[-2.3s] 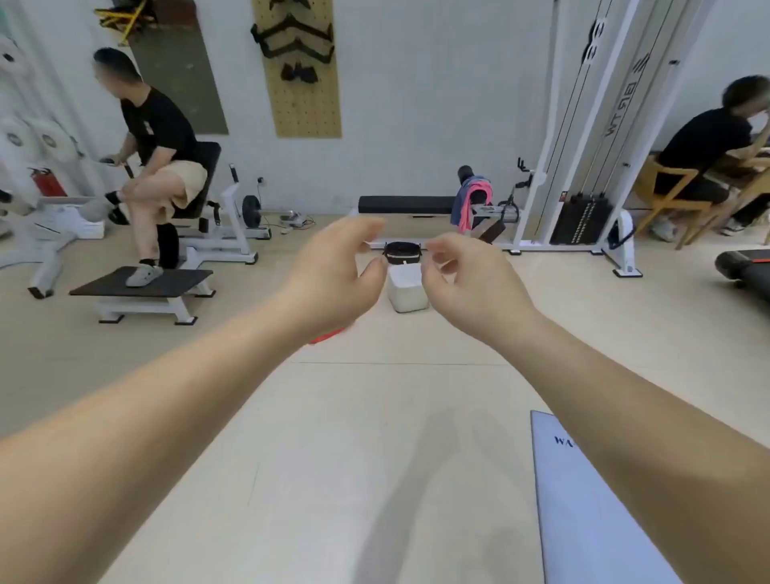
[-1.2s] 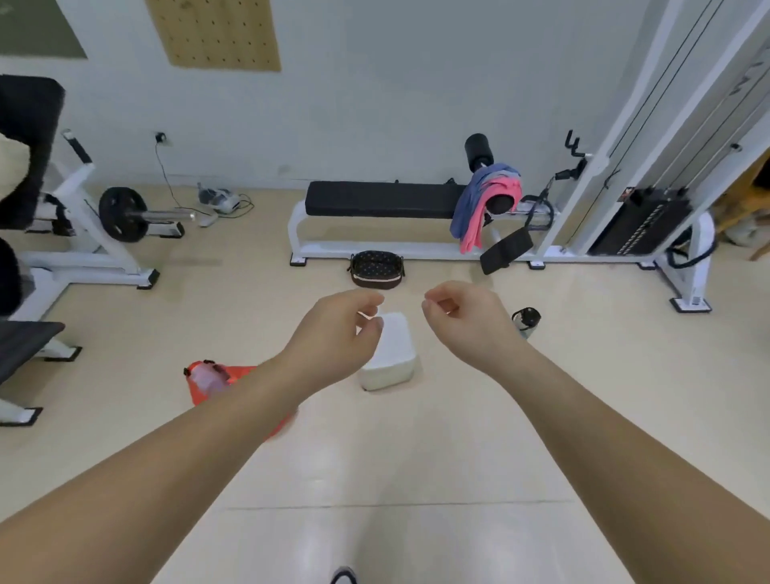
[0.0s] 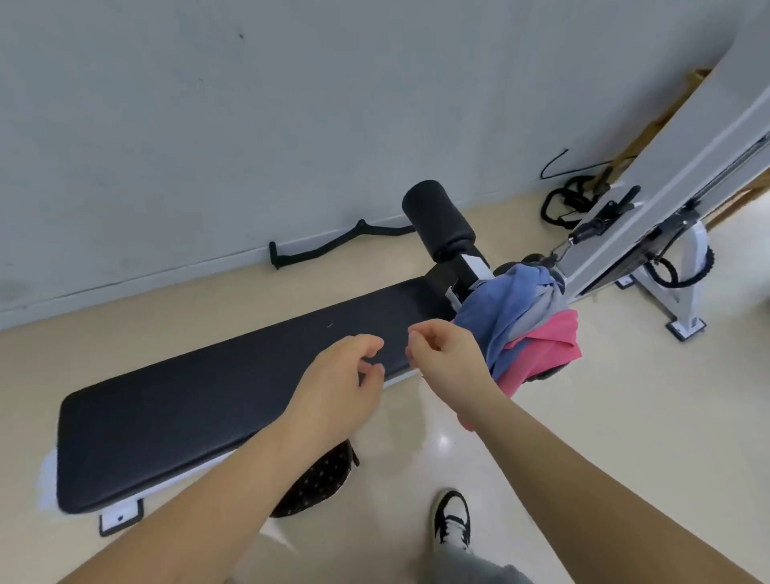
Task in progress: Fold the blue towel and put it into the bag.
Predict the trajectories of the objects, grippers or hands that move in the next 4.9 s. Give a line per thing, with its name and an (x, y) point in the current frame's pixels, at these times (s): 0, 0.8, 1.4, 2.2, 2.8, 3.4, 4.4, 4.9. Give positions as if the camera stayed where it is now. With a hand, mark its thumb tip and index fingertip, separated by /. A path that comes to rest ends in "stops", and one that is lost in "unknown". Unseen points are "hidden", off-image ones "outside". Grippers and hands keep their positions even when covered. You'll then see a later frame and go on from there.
blue towel: (496, 307) (496, 307) (480, 342) (332, 388) (280, 452) (289, 439) (285, 409) (274, 380)
left hand: (377, 362)/(382, 337) (447, 358)/(448, 356) (503, 339)/(493, 341) (362, 334)/(365, 337) (268, 414)/(276, 416) (283, 404)/(279, 408) (153, 417)/(179, 399) (163, 362)/(170, 348)
right hand: (418, 335)/(406, 337) (457, 319)/(462, 304) (531, 316)/(539, 288) (365, 361)/(354, 342) (296, 425)/(295, 421) (349, 369)/(339, 366) (371, 323)/(372, 321) (352, 299)/(358, 301)

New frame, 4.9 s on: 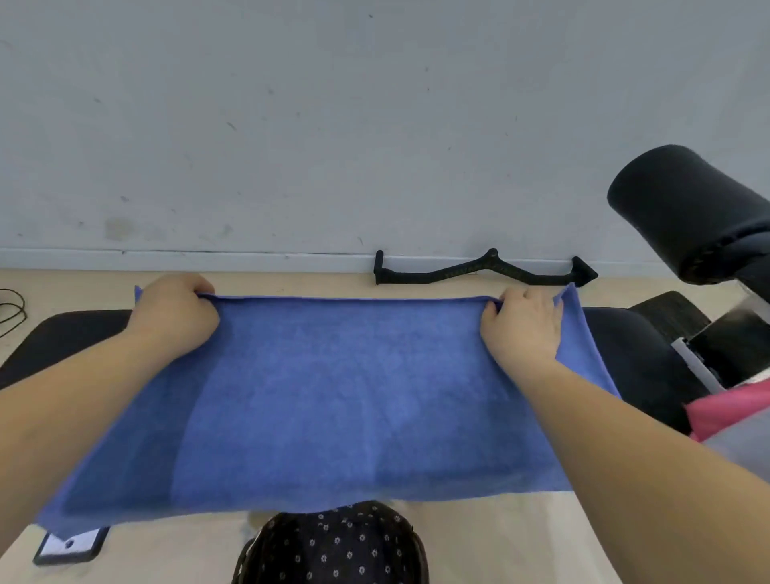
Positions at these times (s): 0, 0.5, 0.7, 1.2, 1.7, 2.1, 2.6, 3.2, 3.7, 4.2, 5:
blue towel: (343, 400) (356, 410) (371, 409) (371, 409) (371, 409) (402, 350) (488, 443) (430, 444) (308, 411) (319, 409) (425, 418)
left hand: (192, 308)/(212, 294) (230, 364)/(212, 333) (240, 402)/(224, 352) (397, 421)/(381, 364) (543, 393)/(556, 380) (556, 354)/(596, 343) (563, 310)/(575, 317) (480, 305)/(505, 298) (268, 292)/(283, 274) (251, 369)/(233, 343) (343, 386)/(330, 390)
right hand: (502, 306)/(508, 315) (354, 355)/(367, 337) (309, 394)/(348, 343) (491, 400)/(500, 369) (639, 420)/(657, 448) (628, 461)/(648, 458) (654, 431)/(696, 471) (581, 423)/(596, 452) (264, 422)/(276, 439) (348, 400)/(364, 351) (484, 390)/(494, 369)

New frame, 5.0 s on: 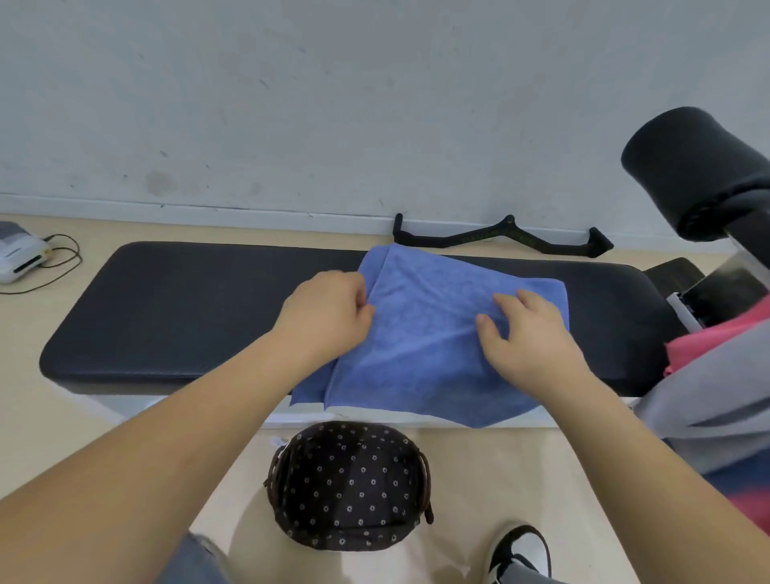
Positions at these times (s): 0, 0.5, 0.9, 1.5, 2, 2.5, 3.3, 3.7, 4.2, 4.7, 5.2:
blue towel: (433, 337) (429, 338) (416, 336) (429, 339) (399, 358) (387, 358) (379, 358) (377, 365) (390, 397) (436, 401) (426, 379)
left hand: (367, 307)/(355, 310) (366, 325)/(346, 333) (355, 332)/(334, 336) (349, 328)/(328, 337) (326, 329)/(319, 332) (304, 312)/(300, 320) (284, 313)/(277, 316) (281, 314)/(280, 318) (329, 325)/(325, 334) (346, 367)/(321, 368) (318, 301)/(330, 303)
right hand: (485, 317)/(496, 305) (437, 300)/(443, 280) (404, 247)/(414, 258) (438, 260)/(446, 269) (450, 301)/(455, 306) (445, 277)/(446, 284) (439, 282)/(447, 288) (449, 307)/(446, 306) (546, 390)/(537, 383) (578, 368)/(546, 356) (546, 327)/(538, 314)

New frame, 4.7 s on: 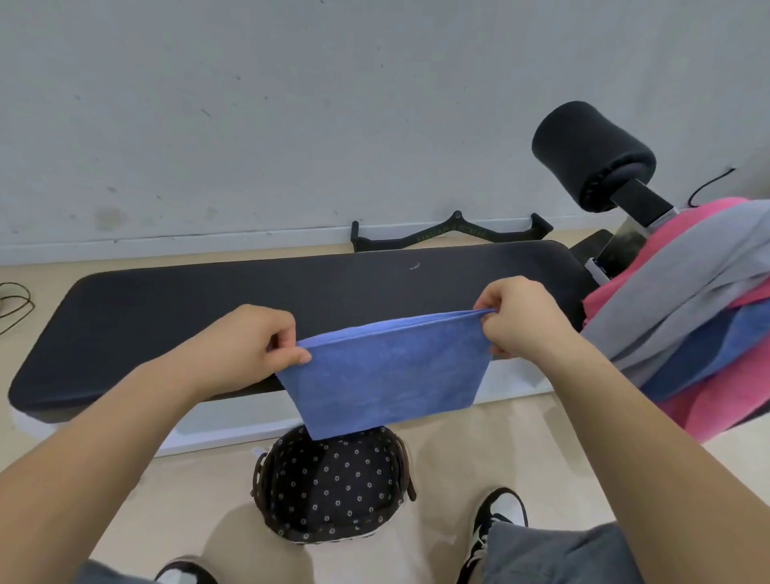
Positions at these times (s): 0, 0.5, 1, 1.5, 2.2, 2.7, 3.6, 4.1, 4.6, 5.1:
blue towel: (389, 373) (379, 358) (363, 334) (356, 323) (349, 311) (343, 310) (342, 303) (344, 291) (365, 331) (362, 316)
left hand: (305, 355)/(282, 359) (275, 302)/(286, 303) (257, 269)/(261, 271) (285, 260)/(272, 233) (282, 345)/(250, 335) (246, 315)/(223, 274) (324, 377)/(333, 338) (248, 336)/(274, 334) (245, 337)/(263, 346) (265, 280)/(272, 278)
right hand: (505, 327)/(478, 322) (476, 298)/(468, 288) (425, 253)/(422, 264) (401, 251)/(393, 226) (351, 368)/(375, 330) (338, 401)/(355, 320) (359, 347)/(368, 362) (421, 344)/(400, 345) (486, 344)/(494, 344) (447, 284)/(449, 294)

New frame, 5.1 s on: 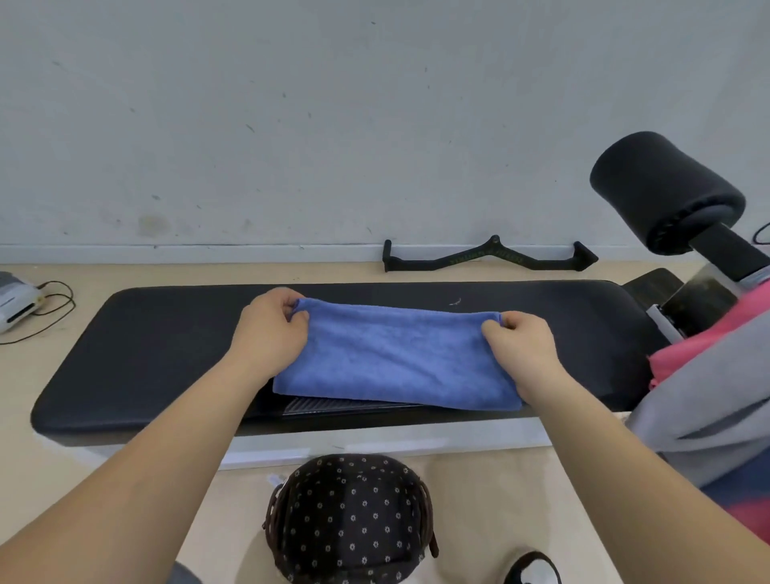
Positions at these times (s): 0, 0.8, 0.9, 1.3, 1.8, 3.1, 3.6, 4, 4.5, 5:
blue towel: (397, 355) (397, 347) (397, 347) (396, 347) (378, 348) (429, 354) (431, 353) (430, 353) (427, 355) (413, 356)
left hand: (297, 310)/(305, 308) (316, 308)/(285, 298) (321, 328)/(286, 322) (321, 327)/(309, 337) (306, 331)/(305, 325) (402, 349)/(395, 326) (399, 369)/(407, 344) (392, 361)/(394, 341) (380, 358)/(393, 346) (398, 349)/(390, 357)
right hand: (494, 328)/(495, 340) (496, 302)/(511, 286) (480, 303)/(490, 278) (401, 365)/(408, 325) (383, 371)/(395, 329) (458, 329)/(459, 337) (468, 328)/(469, 343) (468, 341)/(468, 346) (457, 336)/(473, 283) (419, 362)/(426, 318)

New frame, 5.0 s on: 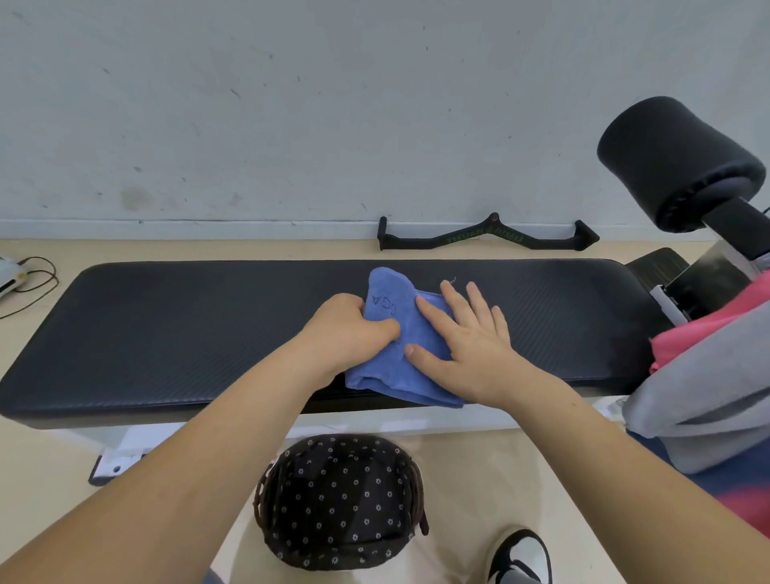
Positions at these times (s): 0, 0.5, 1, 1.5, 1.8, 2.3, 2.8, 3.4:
blue towel: (403, 337) (397, 338) (420, 324) (409, 371) (353, 439) (363, 512) (327, 490) (310, 487)
left hand: (387, 329)/(378, 338) (384, 333)/(387, 308) (437, 335)/(428, 357) (424, 362)/(410, 349) (361, 403)/(369, 391) (372, 484)/(368, 462) (331, 471)/(324, 453) (298, 490)/(303, 492)
right hand: (408, 344)/(418, 297) (378, 372)/(392, 317) (451, 330)/(437, 338) (422, 328)/(411, 335) (363, 386)/(374, 398) (356, 546)/(359, 519) (327, 522)/(339, 512) (309, 524)/(313, 516)

